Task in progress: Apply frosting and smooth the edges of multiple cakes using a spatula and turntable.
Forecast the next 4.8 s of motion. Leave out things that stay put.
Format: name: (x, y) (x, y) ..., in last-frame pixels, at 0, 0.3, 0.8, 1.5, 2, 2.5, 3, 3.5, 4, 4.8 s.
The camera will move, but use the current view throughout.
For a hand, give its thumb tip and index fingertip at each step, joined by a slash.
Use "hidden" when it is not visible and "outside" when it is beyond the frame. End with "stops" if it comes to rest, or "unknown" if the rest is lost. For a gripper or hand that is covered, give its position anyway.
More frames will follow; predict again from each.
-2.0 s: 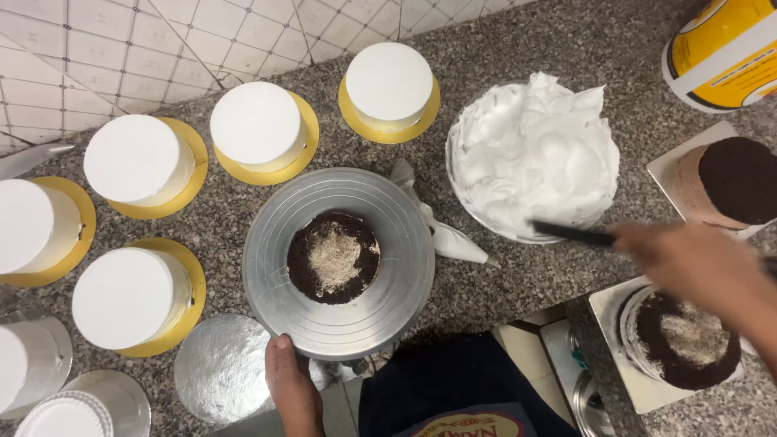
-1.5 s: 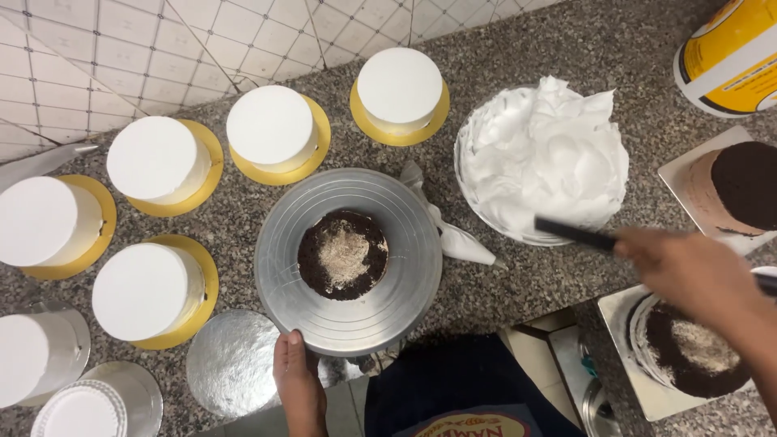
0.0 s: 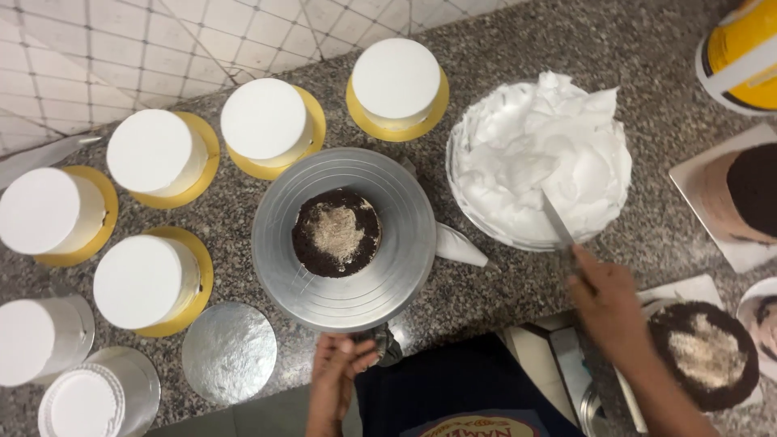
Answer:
long metal icing spatula with black handle: (575, 252) (547, 326) (572, 350) (610, 234) (519, 277) (434, 256) (619, 240) (584, 251) (572, 255) (432, 264)
round metal cake turntable: (344, 240) (344, 240) (344, 240) (344, 240) (330, 240) (330, 238) (325, 245) stops
left hand: (347, 340)/(348, 325) (390, 354)/(388, 335) (336, 329)/(339, 326) (301, 338)/(312, 328) (296, 309)/(294, 297) (297, 324)/(306, 311) (272, 312)/(276, 296) (291, 325)/(292, 317) (278, 318)/(283, 312) (304, 332)/(313, 321)
right hand: (571, 284)/(577, 251) (539, 364)/(555, 325) (583, 364)/(582, 360) (612, 237)/(617, 228) (531, 280)/(523, 285) (451, 296)/(441, 256) (639, 252)/(646, 240) (590, 258)/(589, 254) (571, 256)/(577, 248) (452, 308)/(444, 259)

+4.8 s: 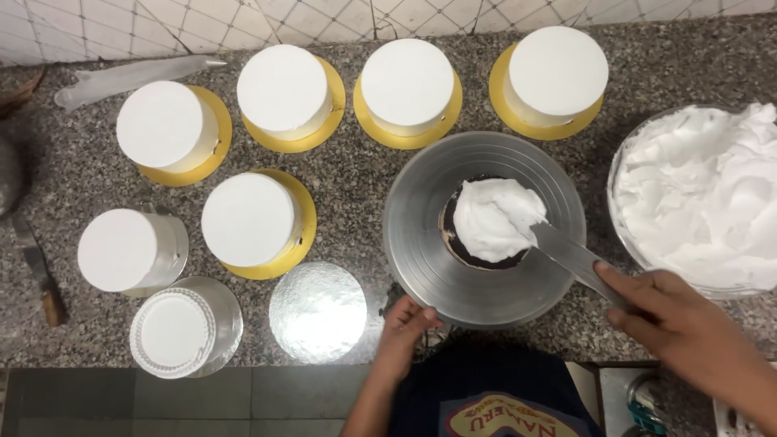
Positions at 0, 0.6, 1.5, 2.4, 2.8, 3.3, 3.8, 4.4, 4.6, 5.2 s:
long metal icing spatula with black handle: (592, 273) (593, 273) (595, 280) (599, 284) (587, 290) (589, 279) (581, 286) (588, 291) (608, 279) (596, 280)
left hand: (431, 309)/(435, 300) (416, 300)/(419, 291) (421, 311)/(429, 307) (426, 320)/(436, 316) (420, 309)/(428, 312) (441, 324)/(451, 325) (432, 315)/(441, 317) stops
right hand: (614, 326)/(606, 271) (611, 325)/(601, 276) (610, 336)/(607, 280) (605, 329)/(599, 279) (599, 337)/(593, 286) (596, 329)/(592, 279) (595, 336)/(584, 293) (601, 335)/(592, 291) (613, 334)/(607, 290) (611, 332)/(605, 288)

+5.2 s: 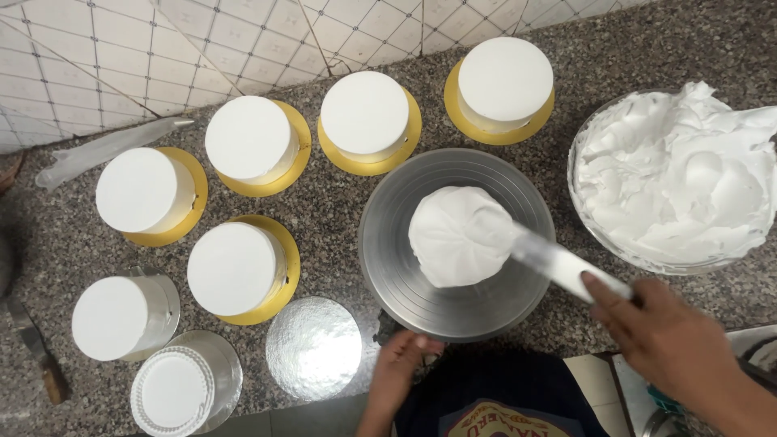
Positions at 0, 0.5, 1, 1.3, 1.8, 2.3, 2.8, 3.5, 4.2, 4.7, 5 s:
long metal icing spatula with black handle: (578, 277) (558, 296) (561, 287) (564, 290) (582, 280) (581, 280) (571, 287) (566, 292) (575, 281) (560, 294) (555, 298)
left hand: (422, 337)/(435, 339) (436, 343)/(448, 347) (419, 333)/(433, 341) (417, 332)/(429, 337) (408, 330)/(422, 331) (421, 337)/(431, 338) (434, 346)/(441, 341) (419, 332)/(433, 339) (421, 335)/(432, 338) (445, 355)/(450, 354) (451, 356)/(457, 355)
right hand: (600, 326)/(587, 283) (583, 343)/(566, 293) (577, 332)/(564, 285) (586, 339)/(571, 288) (597, 331)/(589, 280) (600, 329)/(587, 285) (586, 333)/(573, 280) (583, 342)/(569, 287) (598, 333)/(584, 287) (582, 343)/(565, 289) (579, 349)/(560, 293)

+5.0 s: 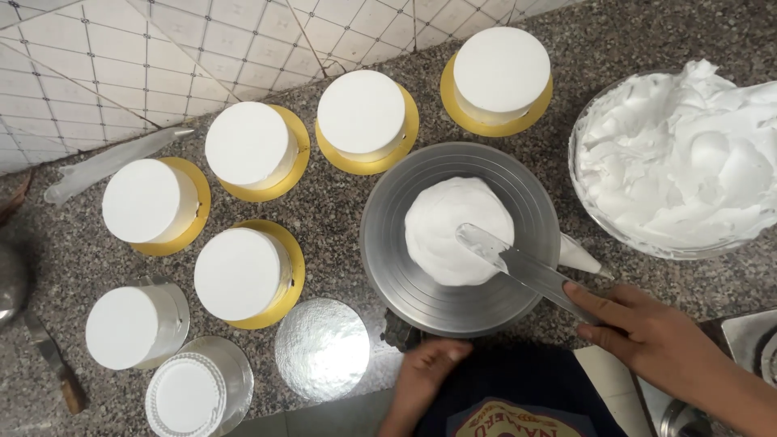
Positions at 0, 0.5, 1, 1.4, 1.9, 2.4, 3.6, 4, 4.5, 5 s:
long metal icing spatula with black handle: (559, 289) (553, 291) (552, 290) (555, 291) (555, 292) (552, 295) (553, 296) (532, 309) (661, 355) (650, 376)
left hand: (457, 351)/(463, 350) (381, 312)/(398, 299) (470, 362)/(473, 358) (460, 350)/(464, 336) (401, 313)/(410, 322) (465, 356)/(472, 348) (478, 355)/(480, 339) (455, 338)/(461, 319) (449, 322)/(456, 312) (453, 321)/(456, 308)
right hand: (584, 339)/(564, 284) (571, 340)/(559, 289) (569, 339)/(559, 288) (571, 337)/(563, 289) (572, 335)/(563, 287) (568, 336)/(560, 289) (565, 338)/(555, 292) (565, 350)/(547, 305) (661, 392)/(681, 355) (667, 399)/(647, 389)

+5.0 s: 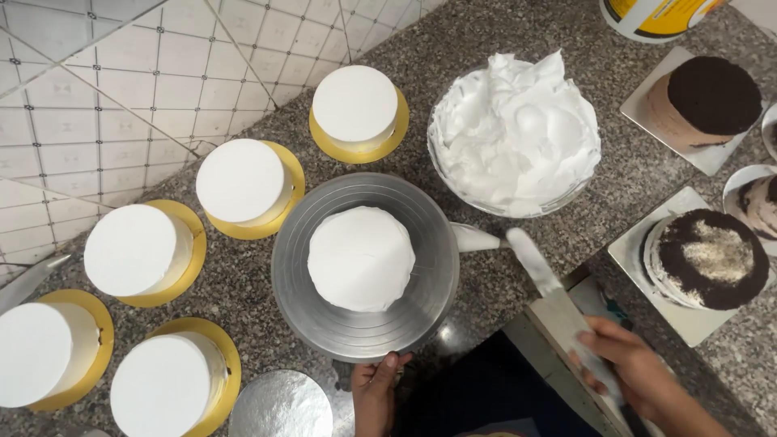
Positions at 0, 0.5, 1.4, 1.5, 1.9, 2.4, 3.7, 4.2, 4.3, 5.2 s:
long metal icing spatula with black handle: (567, 322) (607, 195) (589, 189) (597, 178) (591, 173) (607, 164) (367, 293) (379, 302) (378, 299) (363, 274)
round metal cake turntable: (365, 267) (370, 268) (378, 265) (378, 264) (371, 267) (366, 271) (371, 272) (372, 284) stops
round chocolate cake being frosted: (361, 259) (361, 259) (361, 259) (361, 259) (361, 259) (361, 259) (378, 243) (382, 253) (385, 252) (379, 252)
left hand: (389, 351)/(391, 337) (398, 349)/(392, 332) (410, 345)/(406, 331) (409, 346)/(405, 332) (411, 347)/(404, 333) (411, 348)/(401, 331) (377, 351)/(385, 337) (368, 360)/(368, 341) (369, 357)/(367, 338) (387, 357)/(385, 344)
right hand: (584, 336)/(571, 333) (613, 204)/(619, 196) (584, 181)/(581, 185) (600, 175)/(593, 178) (590, 169)/(585, 174) (604, 160)/(600, 159) (399, 321)/(381, 305) (416, 333)/(388, 318) (423, 325)/(415, 313) (404, 317)/(389, 305)

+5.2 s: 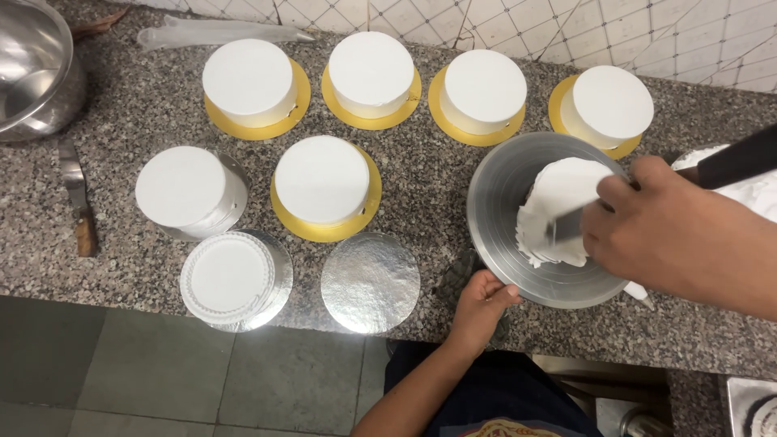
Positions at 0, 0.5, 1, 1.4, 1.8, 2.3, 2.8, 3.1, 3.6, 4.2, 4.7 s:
long metal icing spatula with black handle: (643, 191) (619, 173) (631, 195) (692, 201) (723, 350) outside outside outside outside (689, 195) (656, 203)
round metal cake turntable: (556, 220) (556, 220) (558, 220) (563, 219) (543, 228) (532, 233) (530, 235) (534, 234) (540, 223) (562, 214) (565, 221)
left hand: (512, 285)/(510, 277) (501, 275)/(501, 269) (503, 277)/(501, 267) (502, 290)/(503, 276) (490, 291)/(495, 284) (493, 286)/(493, 280) (492, 288)/(486, 274) (494, 288)/(490, 277) (492, 287)/(491, 277) (514, 281)/(519, 279) (505, 270)/(507, 267)
right hand: (641, 248)/(636, 231) (640, 220)/(625, 197) (647, 249)/(638, 237) (733, 242)/(698, 197) (699, 380)/(734, 355) outside outside outside outside (757, 230)/(677, 201) (654, 240)/(648, 222)

